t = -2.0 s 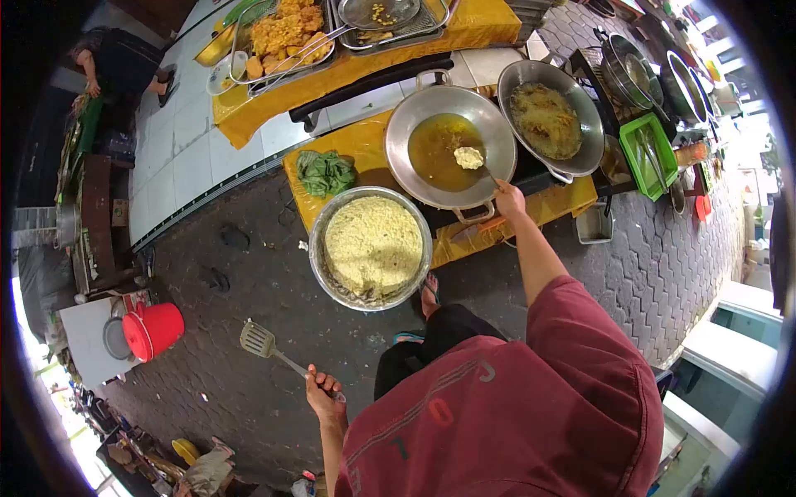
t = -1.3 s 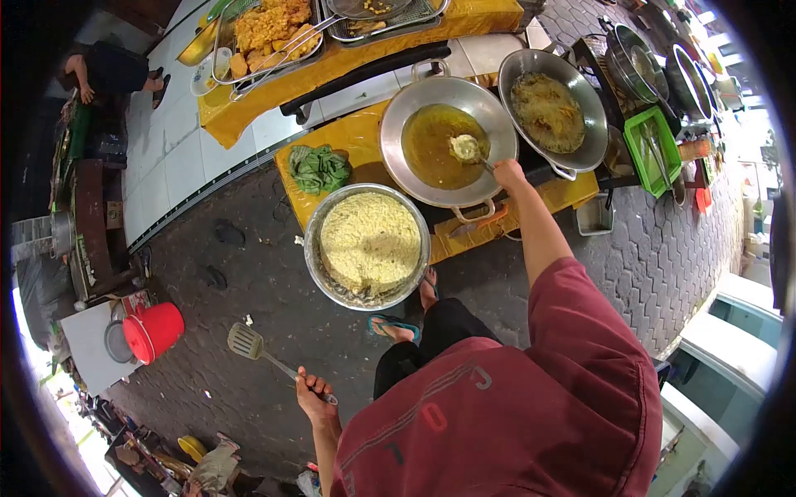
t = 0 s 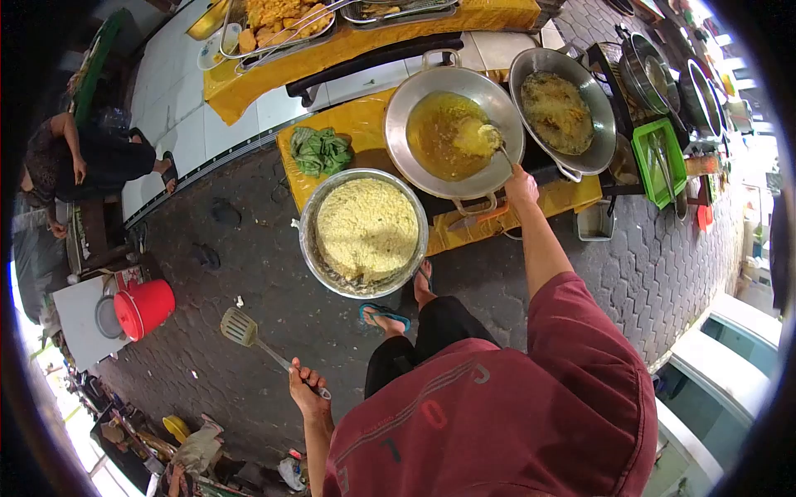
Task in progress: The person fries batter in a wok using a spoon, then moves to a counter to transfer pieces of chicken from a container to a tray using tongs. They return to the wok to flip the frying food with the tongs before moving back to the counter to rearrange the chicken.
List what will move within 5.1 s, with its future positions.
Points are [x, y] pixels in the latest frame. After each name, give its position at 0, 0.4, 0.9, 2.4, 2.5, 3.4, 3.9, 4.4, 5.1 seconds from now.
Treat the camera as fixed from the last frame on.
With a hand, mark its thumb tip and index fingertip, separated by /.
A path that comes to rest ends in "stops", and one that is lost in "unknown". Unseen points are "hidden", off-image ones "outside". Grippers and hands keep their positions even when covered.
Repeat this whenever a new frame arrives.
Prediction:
metal serving spoon: [500, 148] [508, 143] [372, 260] [459, 143] [470, 126] [459, 124] [471, 118] [478, 120] [400, 239]
slotted metal spatula: [265, 348] [266, 360] [260, 370] [254, 341] [258, 335] [264, 326] [265, 325] [264, 331] [248, 360]
left hand: [289, 368]/[296, 359] [286, 378]/[293, 370] [281, 390]/[289, 385] [278, 363]/[285, 357] [280, 360]/[288, 353] [290, 352]/[298, 345] [290, 351]/[298, 345] [289, 356]/[297, 349] [270, 380]/[278, 374]
right hand: [514, 176]/[515, 164] [515, 177]/[516, 167] [392, 283]/[389, 270] [478, 179]/[469, 167] [477, 157]/[475, 147] [481, 144]/[473, 140] [488, 139]/[483, 131] [495, 144]/[492, 133] [418, 255]/[417, 241]

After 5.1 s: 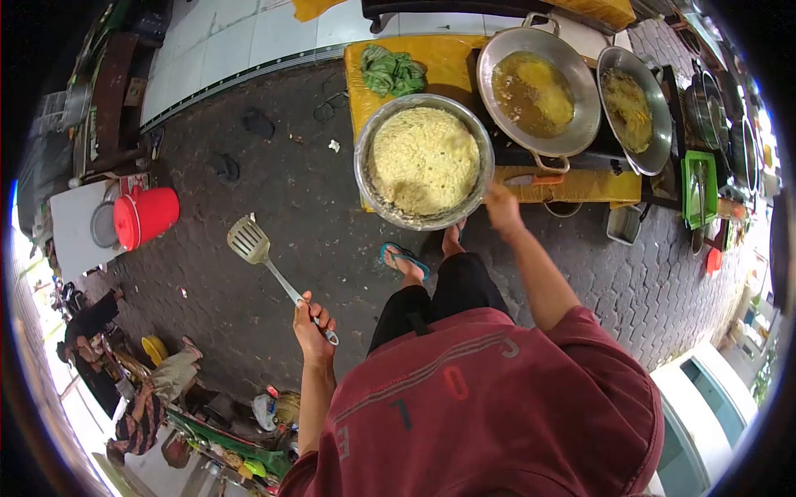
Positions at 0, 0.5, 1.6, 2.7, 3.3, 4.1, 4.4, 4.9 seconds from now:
metal serving spoon: [470, 174] [421, 202] [555, 122] [523, 103] [530, 98] [471, 173] [444, 190] [424, 209]
slotted metal spatula: [276, 272] [262, 305] [275, 264] [290, 249] [290, 258] [266, 286] [257, 308] [262, 308]
left hand: [299, 300]/[310, 294] [282, 328]/[290, 323] [300, 293]/[309, 282] [318, 280]/[328, 273] [318, 291]/[328, 280] [293, 313]/[302, 307] [282, 331]/[289, 325] [286, 331]/[293, 326]
right hand: [485, 195]/[486, 181] [434, 230]/[435, 217] [579, 157]/[570, 147] [536, 123]/[532, 117] [538, 118]/[534, 118] [488, 192]/[489, 183] [456, 210]/[462, 210] [437, 225]/[435, 212]

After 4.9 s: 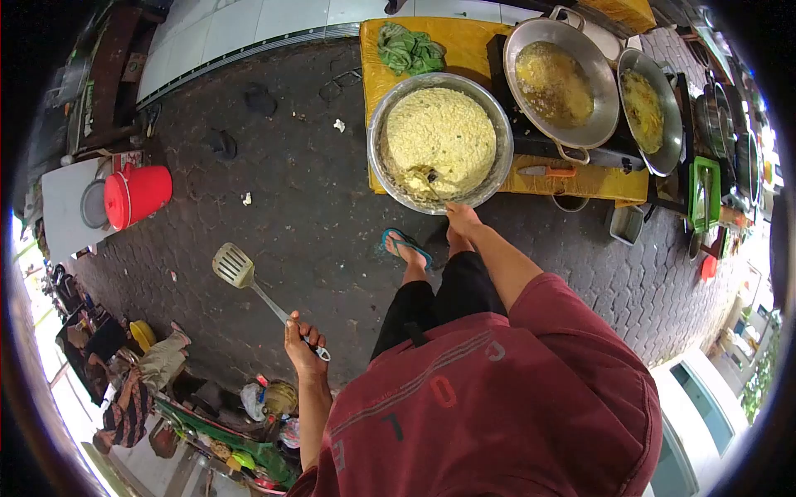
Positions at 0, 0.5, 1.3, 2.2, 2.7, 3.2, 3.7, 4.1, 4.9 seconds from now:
metal serving spoon: [437, 193] [458, 183] [551, 124] [556, 111] [566, 114] [564, 105] [464, 174] [454, 188] [477, 172]
slotted metal spatula: [261, 293] [263, 263] [268, 241] [279, 240] [275, 245] [264, 263] [251, 294] [253, 301] [250, 263]
left hand: [288, 320]/[296, 314] [288, 295]/[299, 287] [299, 279]/[312, 267] [310, 276]/[322, 267] [307, 279]/[319, 271] [296, 295]/[306, 287] [281, 322]/[289, 314] [279, 326]/[286, 320] [280, 296]/[289, 288]
right hand: [450, 210]/[448, 197] [498, 202]/[487, 203] [563, 157]/[566, 143] [578, 130]/[573, 130] [586, 139]/[582, 133] [575, 135]/[577, 126] [473, 204]/[475, 189] [460, 213]/[459, 204] [523, 203]/[509, 196]

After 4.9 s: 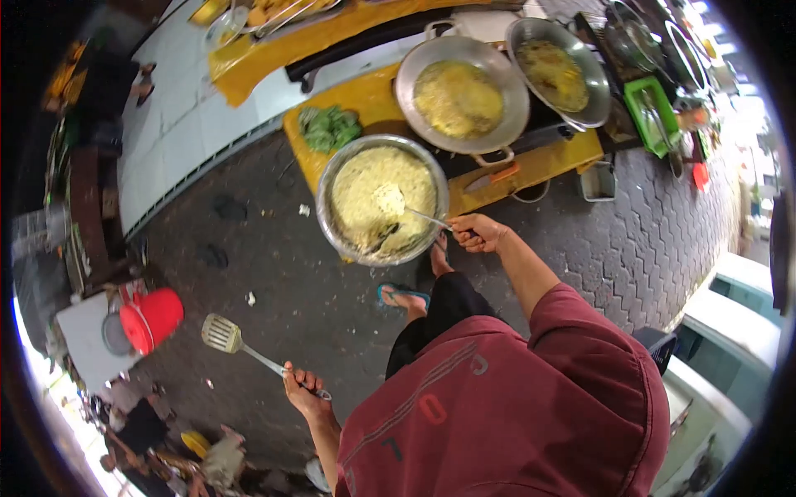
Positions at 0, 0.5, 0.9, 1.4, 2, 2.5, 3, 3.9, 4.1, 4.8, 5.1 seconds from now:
metal serving spoon: [417, 214] [494, 130] [506, 130] [495, 137] [503, 117] [407, 205] [400, 226] stops
slotted metal spatula: [254, 353] [254, 320] [258, 322] [261, 336] [264, 343] [275, 339] [536, 260] [661, 176] [656, 140] [608, 88] [590, 95]
left hand: [284, 372]/[289, 364] [285, 343]/[293, 332] [290, 343]/[297, 332] [294, 355]/[300, 346] [299, 362]/[306, 353] [308, 363]/[315, 353] [541, 298]/[540, 291] [598, 232]/[590, 220] [599, 223]/[589, 212] [562, 299]/[551, 296] [583, 294]/[573, 291]
right hand: [456, 227]/[443, 226] [509, 152]/[510, 140] [525, 158]/[524, 143] [514, 148]/[514, 149] [521, 140]/[518, 129] [439, 251]/[434, 228] [545, 327]/[530, 320] [665, 212]/[662, 204] [662, 167]/[659, 157] [621, 102]/[615, 100] [609, 111]/[599, 104]

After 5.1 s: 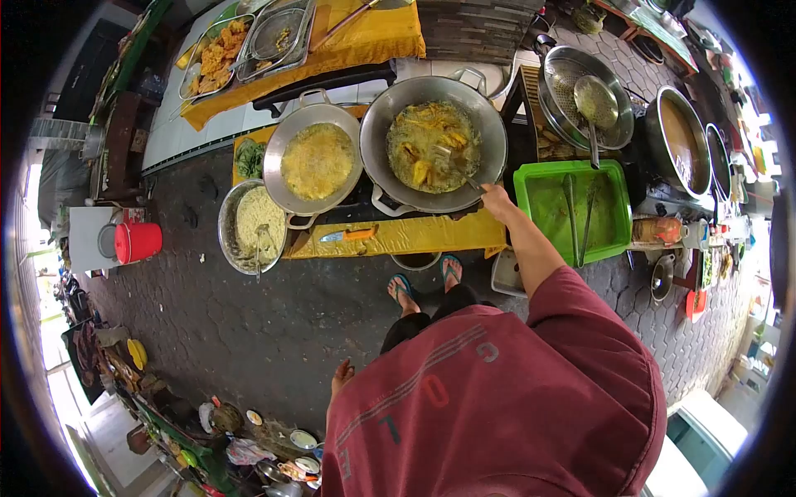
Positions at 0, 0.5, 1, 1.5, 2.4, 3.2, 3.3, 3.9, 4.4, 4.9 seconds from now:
slotted metal spatula: [464, 174] [467, 186] [463, 156] [447, 147] [447, 140] [449, 125] [444, 124] [476, 127] [486, 159] [477, 162]
left hand: [352, 369]/[349, 361] [355, 367]/[352, 357] [354, 365]/[351, 356] [358, 377]/[354, 368] [363, 375]/[358, 365] [365, 384]/[360, 374] [365, 383]/[360, 373] [369, 378]/[364, 369] [375, 373]/[371, 364] [374, 373]/[369, 364]
right hand: [485, 197]/[481, 186] [495, 211]/[488, 195] [482, 197]/[481, 178] [460, 161]/[462, 161] [467, 161]/[469, 157] [459, 134]/[468, 148] [461, 131]/[467, 148] [492, 147]/[492, 149] [508, 187]/[508, 190] [501, 187]/[496, 171]

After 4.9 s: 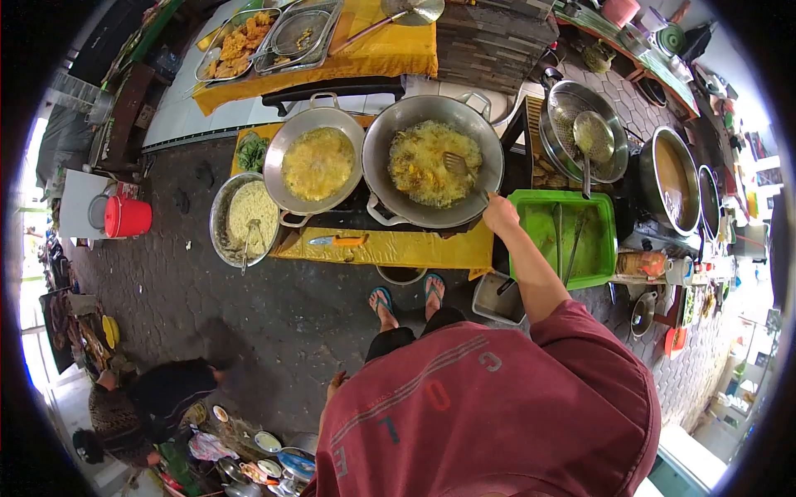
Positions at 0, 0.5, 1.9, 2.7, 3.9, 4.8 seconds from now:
slotted metal spatula: [474, 181] [477, 174] [424, 145] [419, 141] [452, 168] [472, 176]
left hand: [348, 380]/[344, 371] [349, 388]/[345, 379] [347, 401]/[343, 393] [343, 399]/[340, 388] [347, 404]/[343, 394] [350, 380]/[348, 371]
right hand: [494, 207]/[490, 192] [489, 188]/[490, 188] [439, 145]/[447, 158] [437, 149]/[438, 148] [474, 176]/[470, 169] [499, 182]/[500, 184]

